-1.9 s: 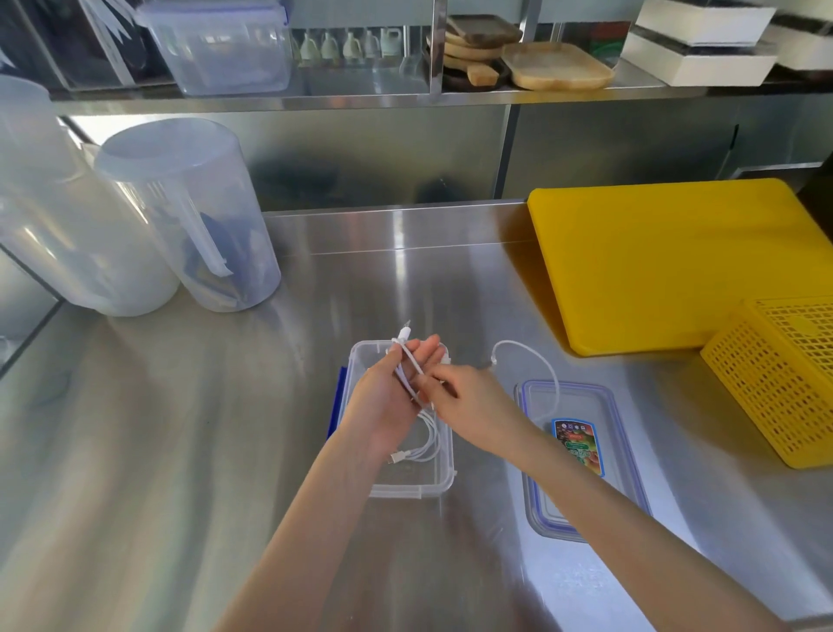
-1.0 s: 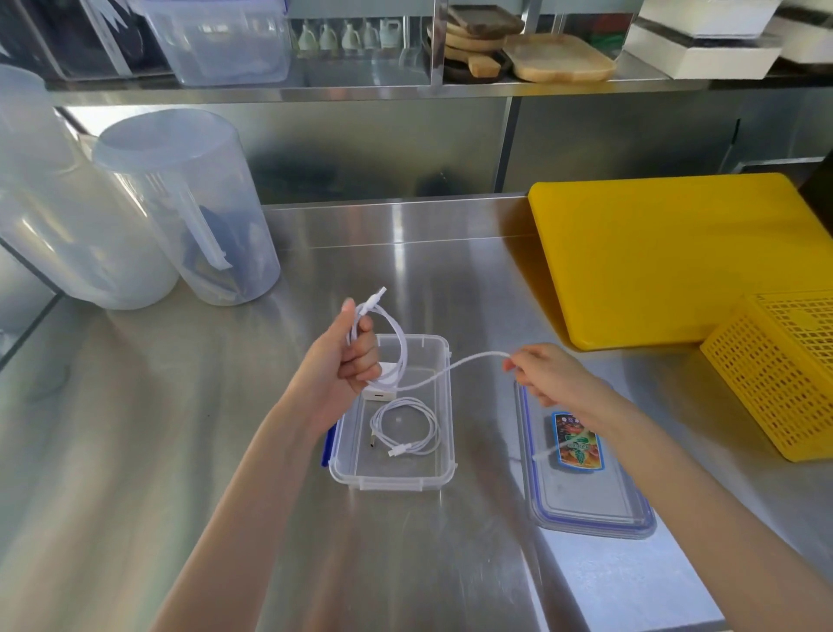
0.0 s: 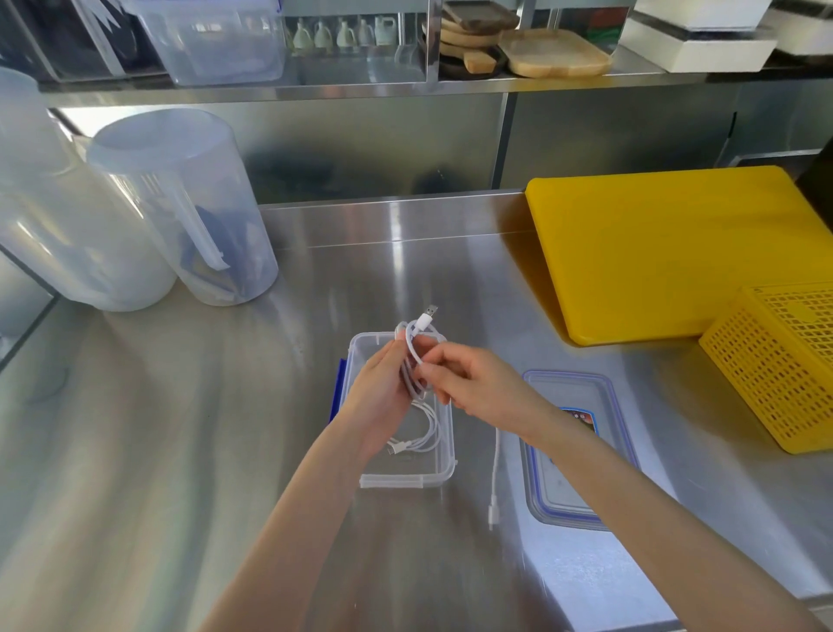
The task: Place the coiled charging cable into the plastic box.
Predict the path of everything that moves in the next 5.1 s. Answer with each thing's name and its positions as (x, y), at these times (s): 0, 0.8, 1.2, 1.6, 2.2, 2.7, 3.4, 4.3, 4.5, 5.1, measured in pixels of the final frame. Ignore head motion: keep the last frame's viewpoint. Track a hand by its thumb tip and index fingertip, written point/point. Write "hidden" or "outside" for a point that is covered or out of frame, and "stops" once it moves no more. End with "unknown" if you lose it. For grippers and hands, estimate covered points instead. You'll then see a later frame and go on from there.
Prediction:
white charging cable: (415, 361) (412, 348) (437, 356) (425, 358) (410, 352) (433, 370) (412, 368) (421, 370) (433, 375) (428, 392)
left hand: (411, 326)/(447, 346) (377, 305)/(387, 326) (414, 323)/(425, 350) (397, 336)/(414, 350) (384, 325)/(398, 339) (416, 343)/(426, 357) (383, 340)/(400, 357) (399, 337)/(414, 358) (411, 346)/(426, 367) (391, 351)/(428, 372)
right hand: (418, 365)/(416, 382) (469, 370)/(450, 372) (453, 348)/(449, 339) (446, 347)/(434, 341) (477, 356)/(456, 349) (441, 354)/(445, 373) (505, 315)/(490, 335) (450, 375)/(426, 374) (437, 368)/(440, 358) (443, 365)/(442, 358)

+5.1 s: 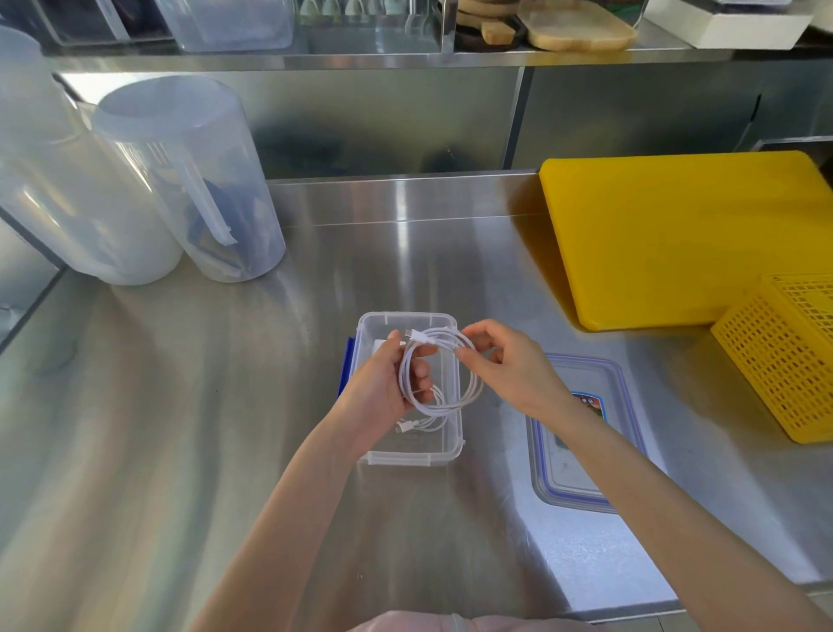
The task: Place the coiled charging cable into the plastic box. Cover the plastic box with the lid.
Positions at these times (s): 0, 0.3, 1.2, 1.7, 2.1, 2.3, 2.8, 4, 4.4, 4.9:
white charging cable: (440, 371) (428, 379) (416, 397) (414, 406) stops
clear plastic lid with colorful sticker: (588, 429) (588, 429) (588, 429) (588, 429) (588, 429) (588, 429) (587, 428) (426, 372) (407, 376) (401, 379)
left hand: (402, 330)/(440, 352) (402, 337)/(420, 358) (395, 371)/(390, 373) (408, 366)/(405, 353) (500, 374)/(491, 340) (542, 399)/(528, 362) (566, 451)/(553, 423) (372, 411)/(368, 372) (350, 414)/(349, 376) (345, 417)/(346, 378)
right hand: (455, 345)/(454, 338) (445, 361)/(446, 354) (429, 375)/(427, 369) (434, 375)/(424, 346) (520, 394)/(519, 354) (573, 418)/(573, 377) (616, 448)/(623, 423) (475, 393)/(477, 365) (450, 406)/(454, 375) (443, 409)/(450, 376)

